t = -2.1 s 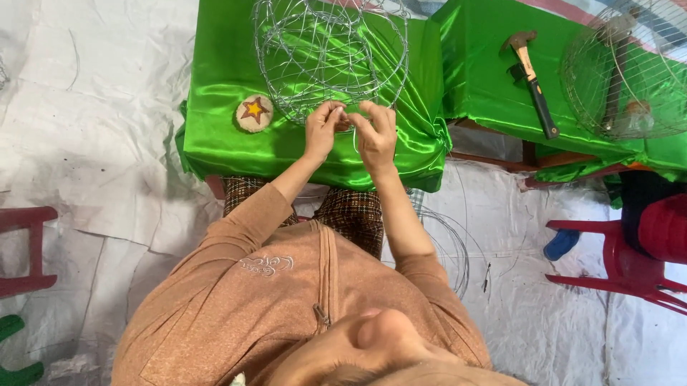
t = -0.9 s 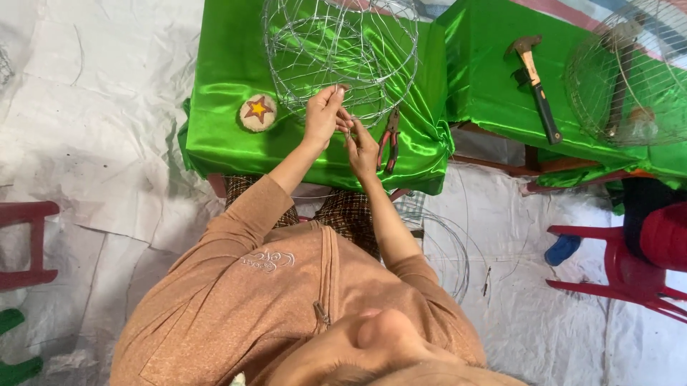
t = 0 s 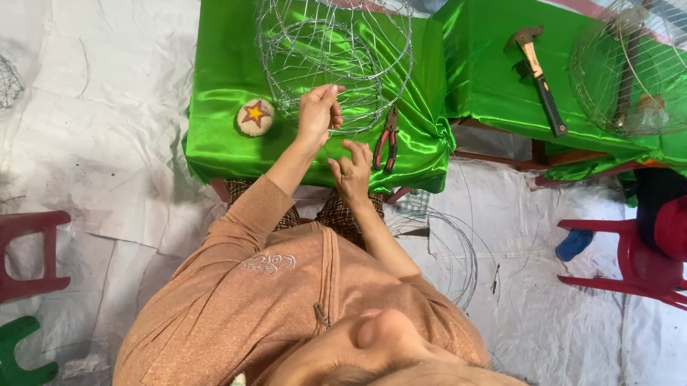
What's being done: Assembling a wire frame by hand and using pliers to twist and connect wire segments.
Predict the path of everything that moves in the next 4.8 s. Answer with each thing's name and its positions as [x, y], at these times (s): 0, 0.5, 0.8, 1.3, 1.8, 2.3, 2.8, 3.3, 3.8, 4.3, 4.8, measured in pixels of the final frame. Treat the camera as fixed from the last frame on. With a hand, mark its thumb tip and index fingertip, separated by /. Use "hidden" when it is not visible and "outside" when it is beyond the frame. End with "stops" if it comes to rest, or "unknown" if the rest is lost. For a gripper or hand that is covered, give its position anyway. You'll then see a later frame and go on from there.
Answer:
round silver wire frame: [334, 59] [339, 58] [335, 59] [337, 53] [335, 48] [335, 47] [334, 47] [334, 44] [336, 43] [336, 43] [331, 46]
left hand: [333, 87]/[341, 87] [337, 93]/[345, 92] [315, 94]/[316, 82] [304, 20]/[311, 3] [332, 8]/[331, 17] [339, 10]/[342, 4] [335, 6]/[344, 1] [333, 9]/outside [336, 12]/outside [335, 9]/outside [309, 68]/[310, 61]
right hand: [326, 159]/[338, 165] [322, 169]/[321, 187] [316, 168]/[317, 154] [340, 135]/[342, 129] [343, 36]/[351, 32] [348, 28]/[355, 18] [346, 22]/[350, 8] [344, 14]/[352, 7] outside outside [338, 117]/[341, 105]

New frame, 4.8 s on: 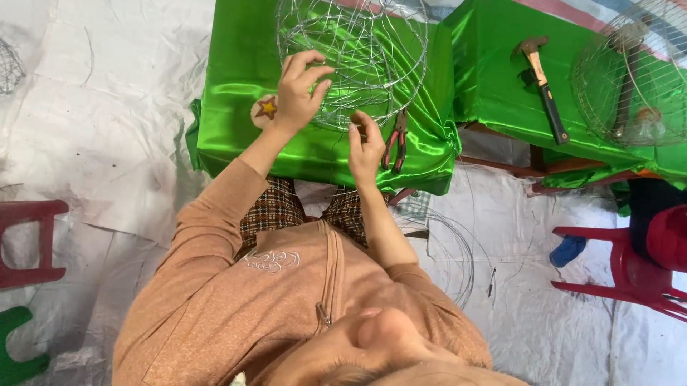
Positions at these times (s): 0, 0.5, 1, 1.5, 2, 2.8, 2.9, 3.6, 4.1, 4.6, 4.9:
left hand: [329, 76]/[331, 69] [349, 74]/[343, 75] [341, 105]/[339, 93] [349, 99]/[353, 83] [345, 98]/[353, 87] [338, 118]/[346, 121] [338, 119]/[346, 122] [346, 133]/[353, 127] [341, 134]/[349, 129] stops
right hand: [354, 124]/[357, 112] [338, 121]/[345, 97] [338, 127]/[338, 108] [368, 112]/[372, 97] [358, 79]/[346, 67] [366, 71]/[349, 65] [366, 70]/[350, 63] [366, 84]/[367, 60] [365, 85]/[364, 60] stops

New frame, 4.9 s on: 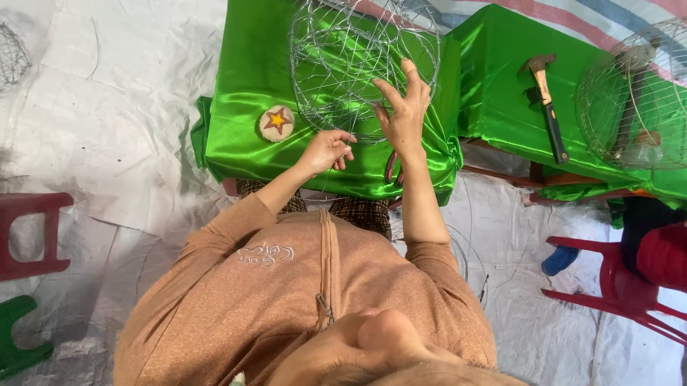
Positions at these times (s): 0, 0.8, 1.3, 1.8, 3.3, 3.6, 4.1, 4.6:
left hand: [349, 147]/[355, 141] [348, 150]/[356, 144] [349, 153]/[356, 146] [343, 154]/[352, 146] [355, 75]/[354, 53] [363, 82]/[360, 58] [345, 109]/[348, 104] [361, 94]/[362, 90]
right hand: [377, 103]/[376, 77] [376, 102]/[373, 76] [370, 104]/[372, 81] [366, 105]/[367, 100] [375, 56]/[394, 25] [373, 51]/[387, 20] [383, 99]/[379, 96] [361, 132]/[368, 115]

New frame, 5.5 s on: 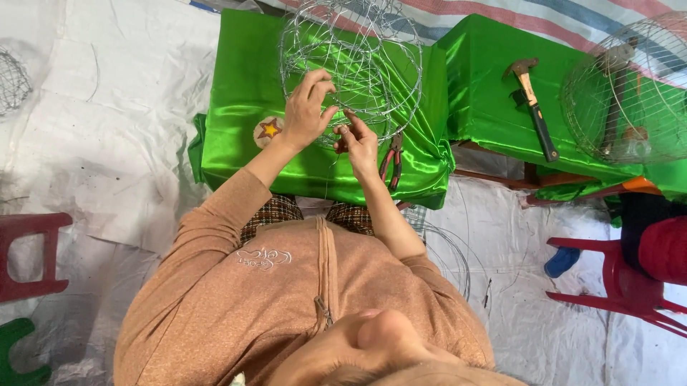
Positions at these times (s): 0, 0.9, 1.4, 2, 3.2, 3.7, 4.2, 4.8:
left hand: [339, 106]/[332, 90] [339, 104]/[330, 87] [339, 133]/[339, 128] [352, 144]/[356, 130] [347, 62]/[349, 18] [347, 51]/[353, 36] [355, 112]/[353, 99] [369, 101]/[356, 90]
right hand: [341, 128]/[346, 109] [339, 129]/[343, 109] [361, 126]/[359, 113] [363, 59]/[370, 30] [374, 48]/[361, 36] [366, 52]/[367, 24] [363, 59]/[360, 33] [379, 64]/[360, 54]

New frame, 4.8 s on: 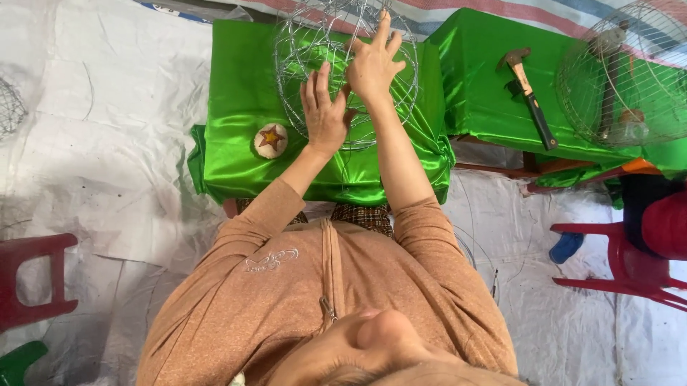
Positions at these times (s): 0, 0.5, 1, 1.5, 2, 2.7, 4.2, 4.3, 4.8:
left hand: [360, 102]/[346, 92] [347, 109]/[349, 102] [352, 79]/[344, 50] [354, 70]/[351, 48] [357, 59]/[347, 39] [349, 61]/[352, 35] [350, 49]/[345, 54] [349, 51]/[342, 57] [354, 31]/[362, 12]
right hand: [367, 65]/[347, 55] [364, 66]/[350, 59] [354, 74]/[371, 64] [357, 83]/[365, 82] [357, 83]/[362, 90] [349, 94]/[360, 94] [339, 101]/[355, 98] [340, 96]/[353, 97] [365, 87]/[364, 88]

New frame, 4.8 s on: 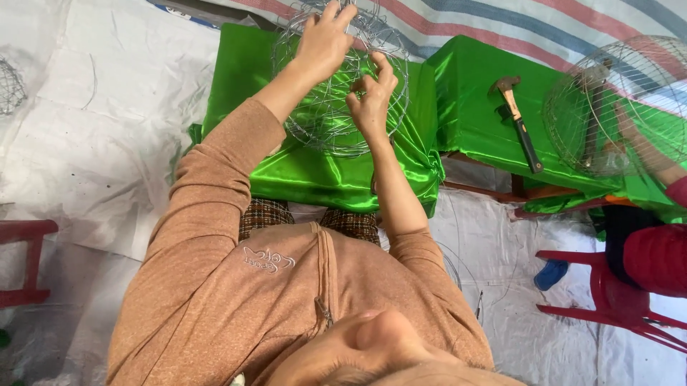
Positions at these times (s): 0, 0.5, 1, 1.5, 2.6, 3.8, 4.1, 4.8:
left hand: [348, 41]/[357, 25] [346, 64]/[334, 69] [331, 43]/[337, 42] [351, 79]/[355, 73] [335, 63]/[333, 34] [327, 132]/[332, 122] [339, 119]/[344, 114] [340, 115]/[342, 110]
right hand: [356, 95]/[355, 95] [344, 105]/[342, 106] [341, 106]/[342, 107] [332, 98]/[340, 103] [350, 154]/[354, 149] [337, 80]/[356, 62] [333, 72]/[344, 70] [357, 81]/[360, 84]

